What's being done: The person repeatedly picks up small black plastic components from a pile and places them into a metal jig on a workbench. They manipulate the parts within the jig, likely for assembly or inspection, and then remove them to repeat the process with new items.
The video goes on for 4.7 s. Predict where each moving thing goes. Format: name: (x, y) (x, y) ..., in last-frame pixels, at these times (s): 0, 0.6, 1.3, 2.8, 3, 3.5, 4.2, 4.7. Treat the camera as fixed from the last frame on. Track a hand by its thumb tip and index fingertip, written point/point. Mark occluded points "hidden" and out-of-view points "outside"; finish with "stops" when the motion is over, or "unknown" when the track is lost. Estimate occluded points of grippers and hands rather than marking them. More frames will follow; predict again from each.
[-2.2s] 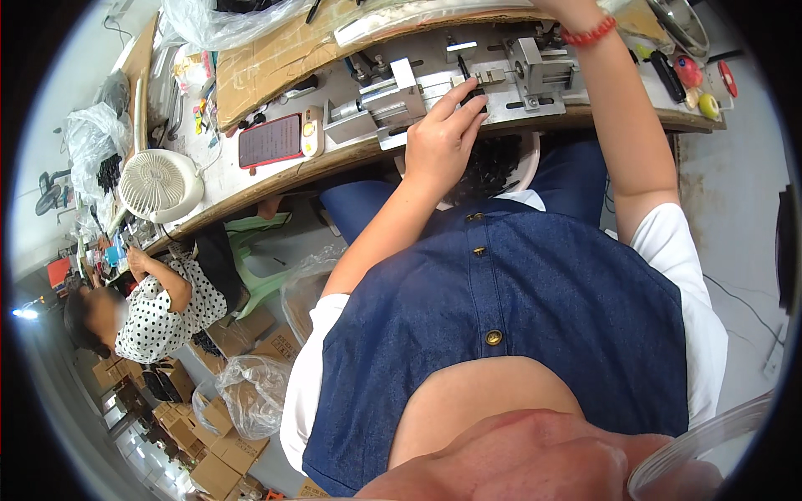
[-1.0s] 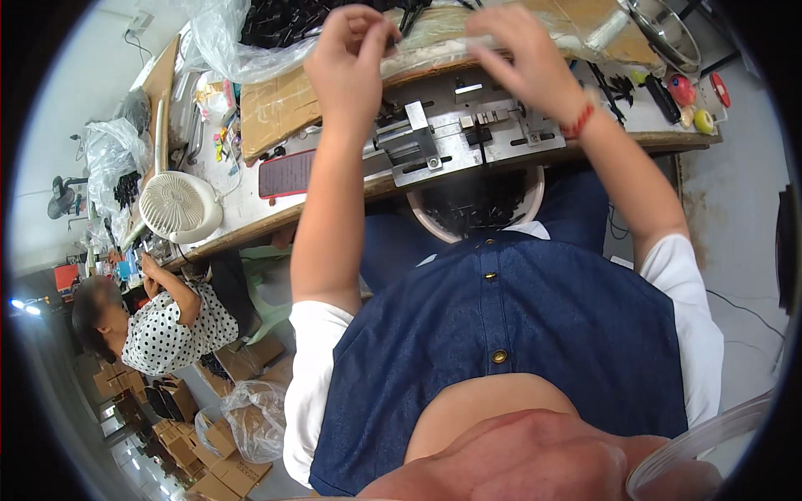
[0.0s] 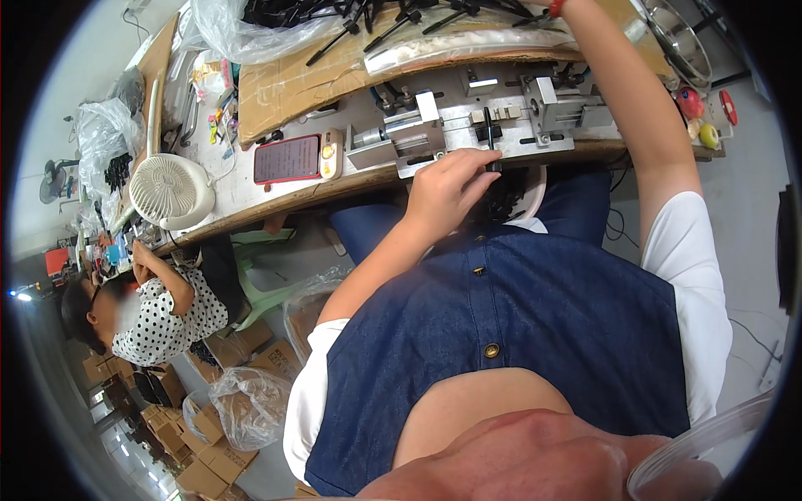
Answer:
black plastic stem part: (490, 138) (487, 117) (487, 141) hidden hidden hidden hidden hidden
black plastic stem part: hidden hidden hidden (487, 113) (485, 108) (492, 173) hidden hidden
black plastic stem part: hidden hidden hidden hidden hidden (495, 123) (491, 149) hidden
left hand: (493, 174)/(497, 155) (496, 152)/(499, 138) (466, 91)/(460, 80) (493, 151)/(499, 136) (494, 149)/(499, 132) (373, 38)/(353, 35) (473, 140)/(481, 120) (493, 149)/(498, 132)
right hand: outside outside (514, 148)/(512, 129) (577, 1)/outside (583, 23)/(575, 19) (508, 152)/(505, 136) (514, 9)/(519, 2) outside

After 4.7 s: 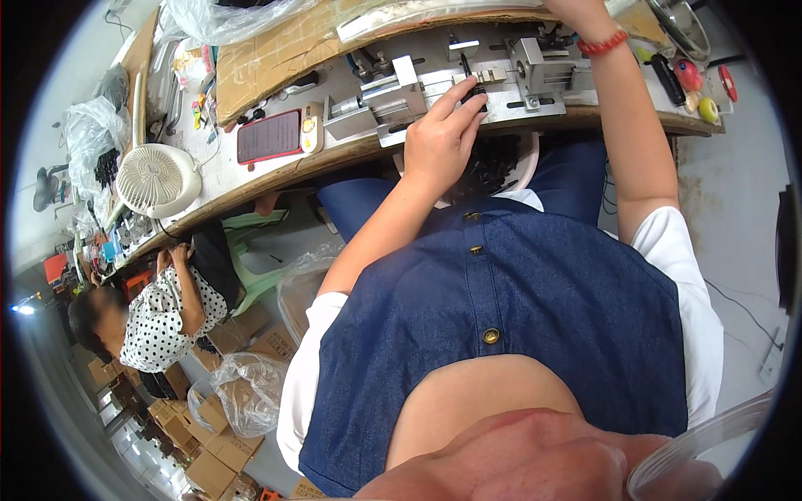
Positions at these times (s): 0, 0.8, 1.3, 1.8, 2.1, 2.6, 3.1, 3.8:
black plastic stem part: hidden hidden (449, 29) (472, 78) (476, 102) hidden hidden hidden
black plastic stem part: hidden hidden hidden hidden (509, 36) (473, 76) hidden hidden
left hand: (481, 115)/(486, 97) outside (458, 67)/(454, 47) (484, 114)/(485, 98) (472, 76)/(468, 55) outside (473, 117)/(484, 97) (481, 102)/(487, 80)
right hand: outside (492, 116)/(481, 103) outside outside (520, 75)/(516, 52) (494, 116)/(481, 102) outside (557, 32)/(547, 12)

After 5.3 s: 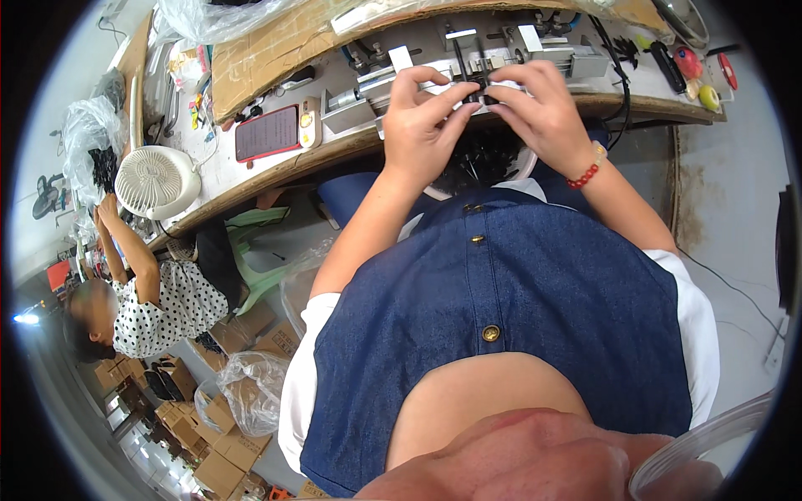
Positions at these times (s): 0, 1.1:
black plastic stem part: (464, 70) (498, 121)
left hand: (472, 105)/(474, 85) (496, 137)/(501, 128)
right hand: (498, 107)/(494, 90) (503, 155)/(509, 127)

